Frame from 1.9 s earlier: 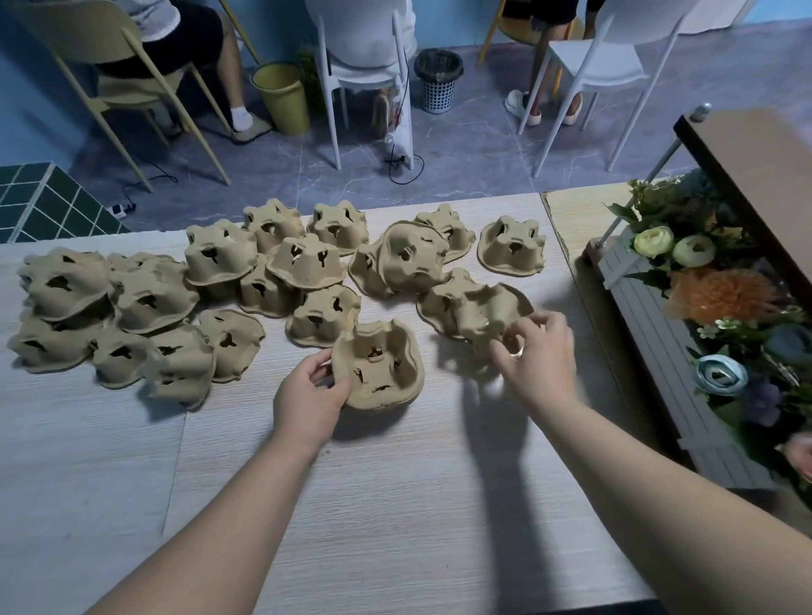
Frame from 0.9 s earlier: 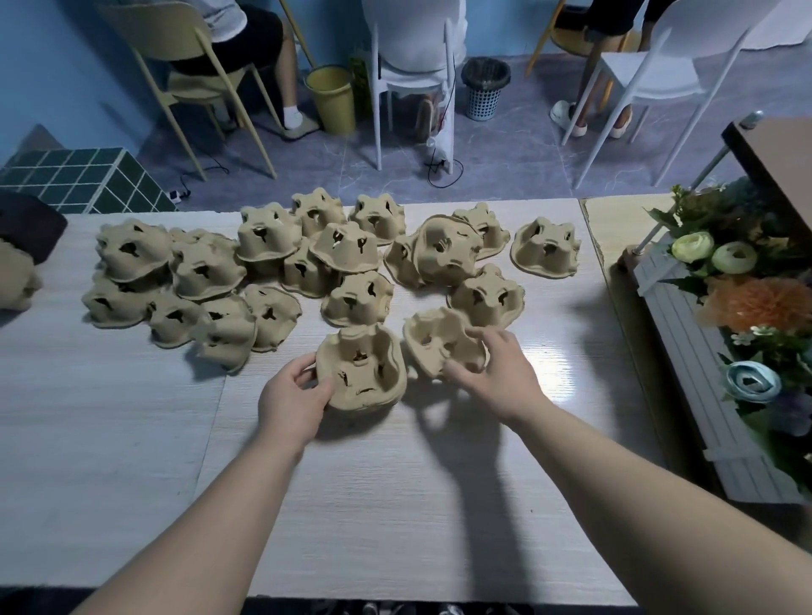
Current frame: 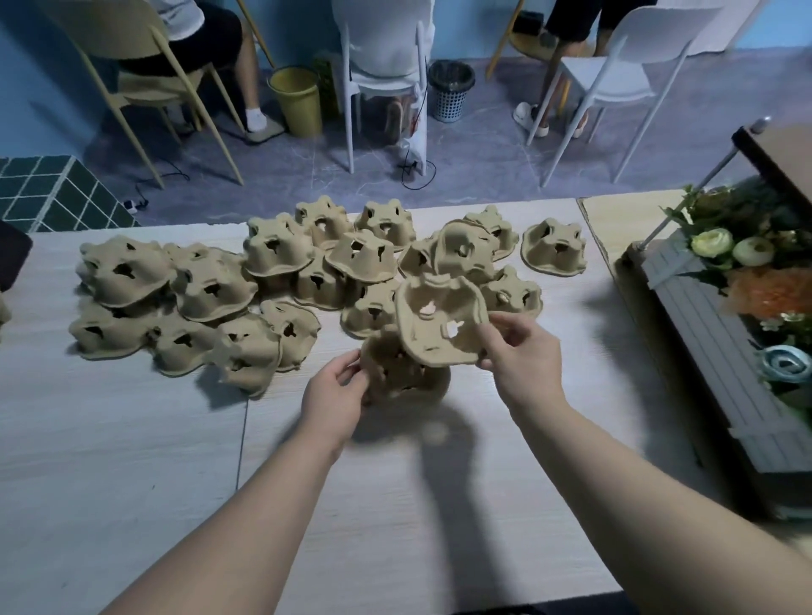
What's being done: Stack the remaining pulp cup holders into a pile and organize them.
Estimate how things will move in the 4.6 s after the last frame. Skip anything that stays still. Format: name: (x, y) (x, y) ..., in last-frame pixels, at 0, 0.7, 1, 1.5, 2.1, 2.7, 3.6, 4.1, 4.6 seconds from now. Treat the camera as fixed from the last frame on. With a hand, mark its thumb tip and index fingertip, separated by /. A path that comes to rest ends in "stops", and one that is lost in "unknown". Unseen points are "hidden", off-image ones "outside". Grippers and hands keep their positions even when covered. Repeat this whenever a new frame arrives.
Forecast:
stack of brown pulp cup holders: (401, 373) (417, 370) (432, 356) (439, 345) (442, 344) (448, 346) (454, 354) (457, 339) (455, 337)
brown pulp cup holder: (440, 320) (417, 356) (431, 343) (438, 332) (441, 332) (448, 333) hidden hidden hidden
brown pulp cup holder: (513, 294) (513, 294) (507, 300) (504, 303) (516, 305) (537, 328) (456, 323) stops
left hand: (370, 368)/(369, 349) (394, 366)/(383, 334) (408, 351)/(394, 325) (415, 340)/(399, 316) (414, 343)/(401, 313) (421, 343)/(405, 317) (422, 310)/(423, 314) (435, 328)/(415, 303) (430, 327)/(420, 304)
right hand: (477, 321)/(478, 318) (461, 358)/(473, 344) (514, 315)/(531, 296) (510, 306)/(524, 288) (530, 318)/(532, 307) (560, 302)/(558, 309) (490, 305)/(490, 300) (534, 275)/(544, 255) (541, 255)/(552, 224)

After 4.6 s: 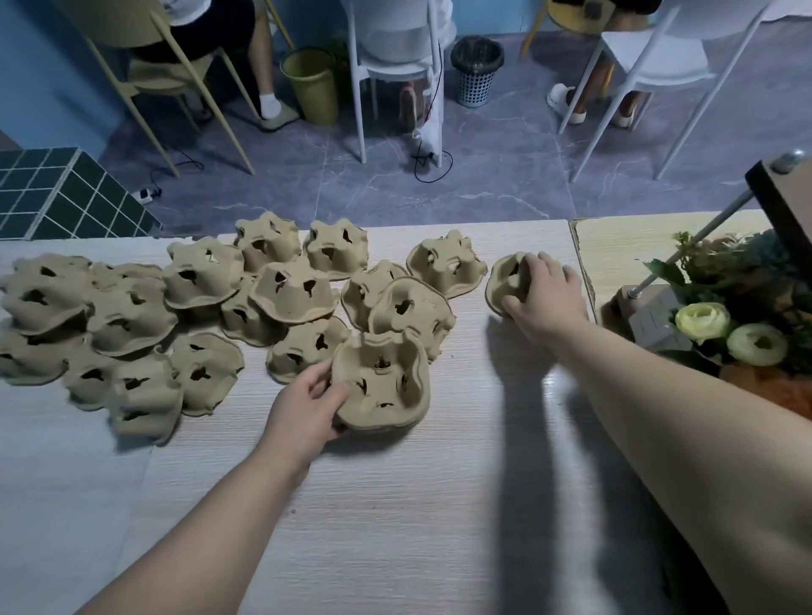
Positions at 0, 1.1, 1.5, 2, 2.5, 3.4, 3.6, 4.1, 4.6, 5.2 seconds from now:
stack of brown pulp cup holders: (381, 396) (364, 416) (364, 415) (358, 428) (360, 417) (333, 412) (336, 414) (348, 419) (349, 420) (358, 431)
brown pulp cup holder: (381, 379) (363, 402) (363, 401) hidden hidden hidden hidden hidden hidden hidden
brown pulp cup holder: (514, 284) (477, 392) (482, 400) (372, 382) (363, 397) (336, 395) (339, 395) (351, 399) (352, 399) hidden
brown pulp cup holder: (412, 316) (412, 316) (412, 316) (412, 316) (412, 316) (407, 322) (434, 345) (433, 380) (443, 380) (361, 380)
left hand: (350, 384)/(344, 353) (337, 418)/(330, 377) (331, 406)/(327, 369) (306, 373)/(328, 370) (337, 411)/(327, 363) (302, 408)/(296, 367) (303, 409)/(300, 365) (317, 415)/(310, 365) (314, 416)/(309, 366) (301, 375)/(330, 369)
right hand: (506, 296)/(526, 256) (478, 379)/(503, 391) (523, 382)/(519, 403) (408, 371)/(402, 389) (392, 406)/(408, 392) (401, 338)/(430, 307) (427, 367)/(458, 344) (478, 368)/(486, 379) (480, 359)/(485, 372) (408, 372)/(412, 373)

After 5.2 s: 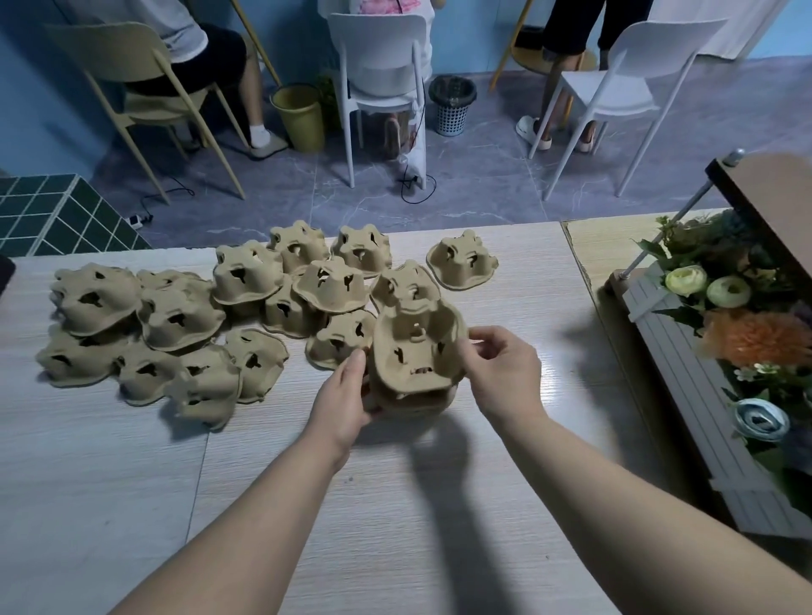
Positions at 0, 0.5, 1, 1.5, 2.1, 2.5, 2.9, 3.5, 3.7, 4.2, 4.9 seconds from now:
stack of brown pulp cup holders: (411, 396) (414, 383) (463, 356) (521, 322) (518, 333) (483, 355) (439, 383) (434, 390) (435, 388) (441, 394) (439, 384)
brown pulp cup holder: (417, 346) (414, 363) (464, 338) (524, 306) (523, 315) (487, 338) (440, 369) (432, 375) (434, 375) (442, 389) hidden
brown pulp cup holder: (462, 260) (462, 260) (462, 260) (469, 257) (461, 264) (419, 267) (364, 359) (365, 381) (357, 378) (409, 337) (439, 370)
left hand: (361, 348)/(381, 345) (383, 365)/(379, 338) (415, 325)/(394, 296) (475, 254)/(454, 223) (459, 257)/(442, 243) (420, 267)/(394, 265) (346, 364)/(352, 366) (350, 370)/(342, 376) (328, 379)/(329, 386) (371, 356)/(373, 363) (402, 382)/(400, 362)
right hand: (456, 338)/(459, 339) (449, 349)/(459, 347) (494, 344)/(501, 319) (551, 317)/(557, 297) (554, 332)/(551, 308) (517, 347)/(513, 328) (471, 370)/(468, 355) (469, 366)/(466, 359) (475, 369)/(468, 363) (482, 375)/(470, 365) (466, 379)/(474, 345)

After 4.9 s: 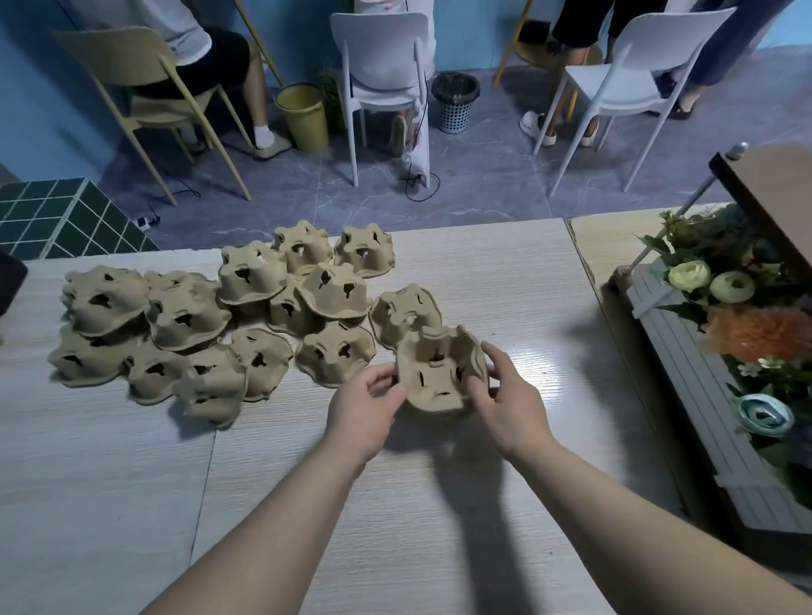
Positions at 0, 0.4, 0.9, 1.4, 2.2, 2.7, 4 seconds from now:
stack of brown pulp cup holders: (441, 382) (474, 368) (472, 370) (472, 371) (474, 380) (478, 380) (467, 376)
brown pulp cup holder: (441, 368) (474, 354) (473, 357) (474, 358) hidden hidden hidden
brown pulp cup holder: (405, 314) (405, 314) (414, 324) (410, 262) (465, 340) (470, 339) (470, 357)
left hand: (404, 380)/(402, 360) (410, 331)/(394, 300) (412, 322)/(394, 300) (404, 254)/(389, 266) (430, 305)/(433, 336) (468, 343)/(448, 308) (430, 358)/(429, 334)
right hand: (468, 377)/(476, 343) (510, 356)/(519, 328) (505, 355)/(504, 333) (504, 358)/(504, 335) (504, 361)/(503, 336) (504, 360)/(503, 334) (495, 361)/(500, 332)

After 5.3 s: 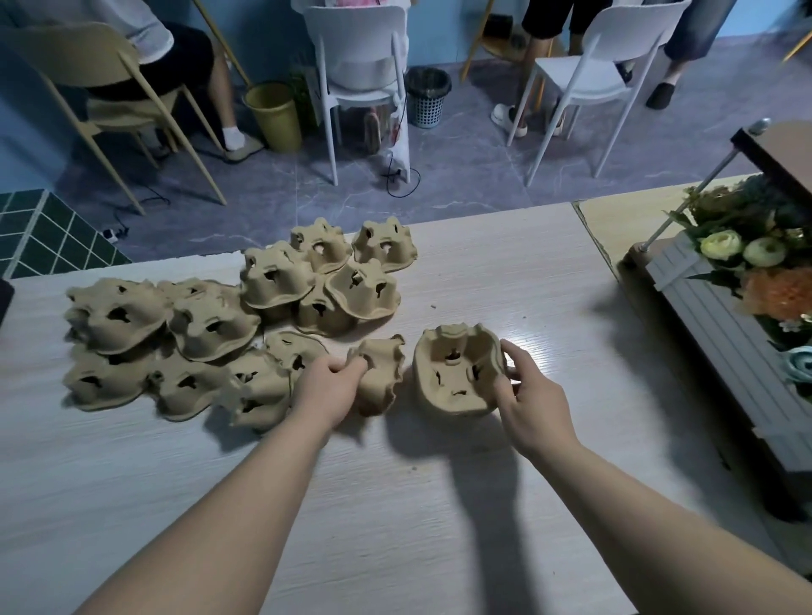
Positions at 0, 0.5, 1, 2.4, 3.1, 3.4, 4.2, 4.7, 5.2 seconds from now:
stack of brown pulp cup holders: (458, 380) (458, 382) (459, 382) (461, 382) (443, 352) (442, 350) (443, 351) (448, 352) (450, 357)
brown pulp cup holder: (376, 374) (360, 400) (383, 400) (540, 384) (479, 314) (426, 299) (429, 304) (472, 324) hidden
brown pulp cup holder: (363, 289) (363, 289) (363, 289) (363, 289) (363, 289) (367, 288) (363, 296) (409, 288) (428, 317)
left hand: (363, 361)/(352, 377) (313, 352)/(333, 381) (329, 389)/(308, 380) (429, 352)/(420, 339) (360, 307)/(338, 292) (372, 294)/(334, 248) (368, 289)/(329, 267) (391, 290)/(382, 284) (402, 311)/(416, 316)
right hand: (494, 374)/(491, 342) (492, 373)/(492, 341) (498, 372)/(497, 341) (493, 372)/(496, 339) (470, 354)/(473, 313) stops

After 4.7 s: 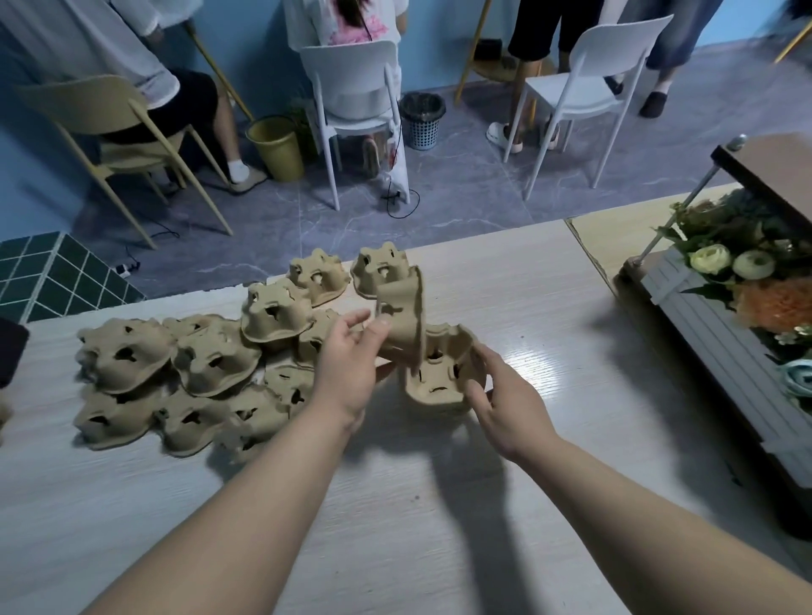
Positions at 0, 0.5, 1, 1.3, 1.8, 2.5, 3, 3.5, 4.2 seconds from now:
stack of brown pulp cup holders: (444, 378) (446, 383) (439, 394) (441, 397) (426, 383) (404, 369) (403, 372) (399, 384) (403, 389)
brown pulp cup holder: (401, 317) (421, 345) (435, 350) (440, 358) (425, 360) (407, 356) (406, 358) (401, 368) (409, 372)
brown pulp cup holder: (277, 309) (277, 309) (277, 309) (277, 309) (277, 309) (282, 307) (287, 339) (281, 343) (357, 338)
left hand: (383, 321)/(375, 314) (395, 340)/(409, 345) (399, 339)/(403, 349) (401, 356)/(403, 356) (389, 370)/(383, 353) (298, 314)/(277, 276) (294, 331)/(288, 308) (280, 356)/(254, 317) (325, 344)/(340, 344)
right hand: (467, 381)/(468, 339) (466, 382)/(468, 338) (469, 383)/(465, 340) (493, 372)/(476, 347) (458, 375)/(455, 335) (434, 366)/(432, 326) (433, 369)/(433, 329) (430, 382)/(425, 338) (428, 384)/(423, 335)

